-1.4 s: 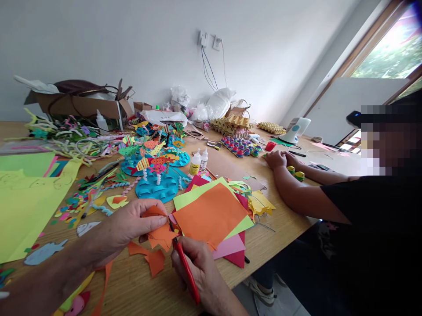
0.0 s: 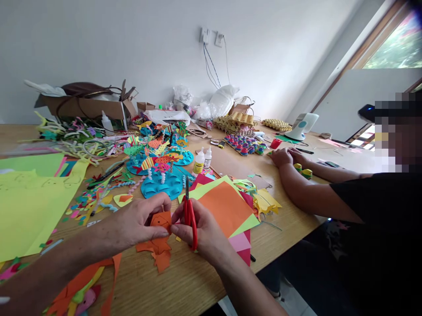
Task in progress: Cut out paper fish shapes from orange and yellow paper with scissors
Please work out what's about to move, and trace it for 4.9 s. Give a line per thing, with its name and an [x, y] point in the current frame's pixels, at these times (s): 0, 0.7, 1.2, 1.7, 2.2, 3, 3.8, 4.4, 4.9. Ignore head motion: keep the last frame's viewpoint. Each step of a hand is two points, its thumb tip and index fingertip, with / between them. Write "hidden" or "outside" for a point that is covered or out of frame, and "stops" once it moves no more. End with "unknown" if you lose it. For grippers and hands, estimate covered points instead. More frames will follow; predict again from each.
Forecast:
red-handled scissors: [190, 215] [199, 202] [200, 202] [200, 204] [198, 205] [196, 206] [187, 247] [184, 245] [184, 244]
orange paper fish cutout: [161, 225] [173, 207] [173, 207] [175, 209] [173, 210] [168, 210] [160, 204] stops
left hand: [169, 229]/[168, 221] [160, 190]/[164, 193] [168, 201]/[165, 201] [167, 195]/[169, 195] [166, 195]/[163, 203] [180, 210]/[179, 213] [174, 204]/[173, 209] stops
right hand: [170, 228]/[177, 218] [180, 205]/[187, 199] [181, 206]/[187, 200] [182, 205]/[188, 201] [179, 208]/[186, 203] [177, 207]/[185, 202] [173, 234]/[183, 255] stops

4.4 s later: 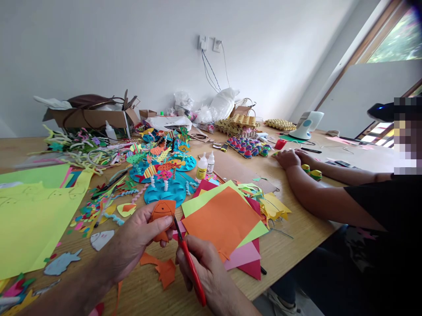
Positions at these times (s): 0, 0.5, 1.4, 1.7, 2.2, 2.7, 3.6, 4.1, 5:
red-handled scissors: [189, 259] [188, 258] [189, 262] [189, 262] [190, 261] [192, 264] [191, 265] stops
orange paper fish cutout: [163, 216] [163, 216] [163, 217] [163, 218] [164, 218] [165, 221] [166, 226] [166, 230] [165, 235]
right hand: [176, 247]/[185, 267] [176, 250]/[188, 269] [176, 251]/[188, 273] [179, 255]/[190, 273] [179, 254]/[191, 272] [178, 255]/[186, 273] stops

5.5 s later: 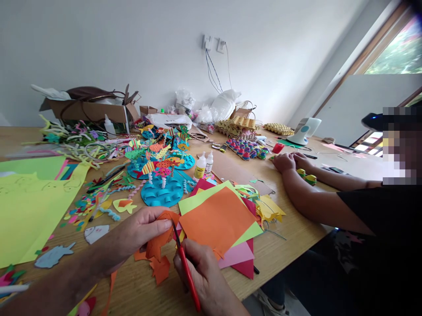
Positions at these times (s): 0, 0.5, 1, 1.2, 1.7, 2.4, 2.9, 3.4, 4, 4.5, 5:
red-handled scissors: [185, 265] [185, 264] [185, 264] [185, 264] [185, 265] [185, 265] [186, 266] [187, 269] [189, 270] stops
orange paper fish cutout: [160, 233] [160, 235] [161, 236] [161, 237] [161, 238] [161, 239] [160, 243] [154, 249] [152, 250] [152, 244] [154, 238]
left hand: [177, 225]/[180, 228] [177, 223]/[180, 227] [177, 223]/[178, 231] [177, 223]/[178, 232] [178, 223]/[180, 230] [179, 223]/[181, 230] [179, 227]/[181, 237] [175, 231]/[173, 243] [176, 237]/[170, 249] [175, 232]/[162, 243] [174, 228]/[165, 239]
right hand: [174, 255]/[183, 273] [174, 254]/[185, 273] [174, 255]/[183, 273] [175, 254]/[185, 272] [174, 254]/[186, 272] [175, 254]/[188, 272] [173, 258]/[186, 276] [175, 264]/[187, 280] [177, 263]/[192, 279] stops

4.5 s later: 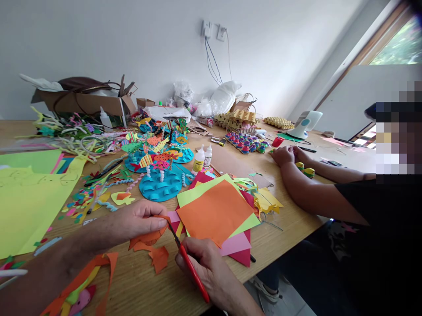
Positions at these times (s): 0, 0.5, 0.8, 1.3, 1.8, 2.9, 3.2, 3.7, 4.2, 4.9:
orange paper fish cutout: [149, 234] [151, 229] [151, 228] [150, 230] [155, 230] [158, 233] [158, 236] [162, 237] [162, 235] [156, 239]
left hand: [172, 223]/[159, 234] [171, 219]/[163, 230] [170, 220]/[158, 228] [170, 221]/[162, 230] [174, 219]/[169, 227] [177, 219]/[169, 226] [178, 221]/[171, 227] [180, 222]/[176, 226] [179, 220]/[178, 225] [177, 225]/[175, 234]
right hand: [176, 254]/[192, 269] [175, 253]/[191, 268] [176, 254]/[191, 268] [174, 256]/[189, 268] [174, 252]/[187, 268] [179, 248]/[180, 268] [178, 248]/[178, 270] [181, 248]/[182, 268] [178, 248]/[186, 271] [176, 254]/[188, 275]

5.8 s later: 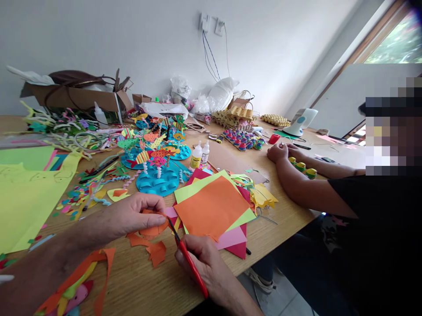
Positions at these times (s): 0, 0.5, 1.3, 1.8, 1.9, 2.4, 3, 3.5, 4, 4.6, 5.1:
red-handled scissors: [187, 257] [186, 238] [180, 247] [181, 248] stops
orange paper fish cutout: [152, 227] [158, 194] [147, 200] [147, 200] [148, 200] [149, 202] [151, 202] stops
left hand: [172, 216]/[163, 220] [167, 198]/[165, 218] [166, 200]/[152, 220] [165, 202]/[153, 222] [165, 203]/[152, 222] [166, 205]/[156, 222] [165, 208]/[153, 223] [165, 212]/[149, 226] stops
right hand: [172, 249]/[190, 265] [175, 222]/[173, 245] [164, 236]/[171, 255] [168, 237]/[178, 256] [167, 237]/[180, 256] [167, 239]/[175, 258] [169, 241]/[178, 260] stops

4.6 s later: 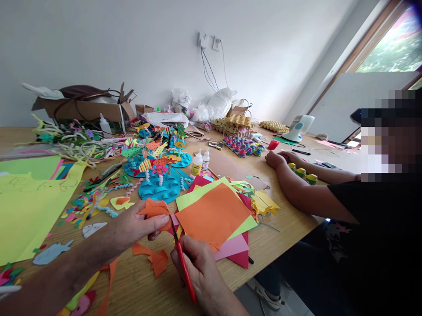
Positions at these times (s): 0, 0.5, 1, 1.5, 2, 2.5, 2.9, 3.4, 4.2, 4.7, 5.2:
red-handled scissors: [182, 259] [181, 258] [183, 258] [184, 258] [190, 262] [190, 263] [190, 263] [192, 265] [196, 213] [195, 213] [182, 257]
orange paper fish cutout: [156, 211] [155, 212] [159, 212] [160, 214] [164, 218] [166, 220] [166, 220] [157, 209] [168, 218] [165, 215] [159, 209]
left hand: [172, 216]/[153, 235] [171, 218]/[153, 232] [170, 215]/[159, 225] [172, 216]/[161, 229] [175, 217]/[167, 230] [175, 220]/[170, 232] [175, 217]/[168, 232] [170, 210]/[159, 226] [180, 223]/[178, 228] [177, 220]/[170, 227] [170, 210]/[168, 219]
right hand: [172, 249]/[181, 268] [172, 249]/[182, 266] [173, 250]/[185, 266] [173, 251]/[185, 267] [175, 248]/[179, 269] [178, 246]/[177, 267] [181, 245]/[179, 268] [179, 247]/[180, 274] [177, 218]/[184, 213] [175, 216]/[182, 215] [171, 245]/[179, 262]

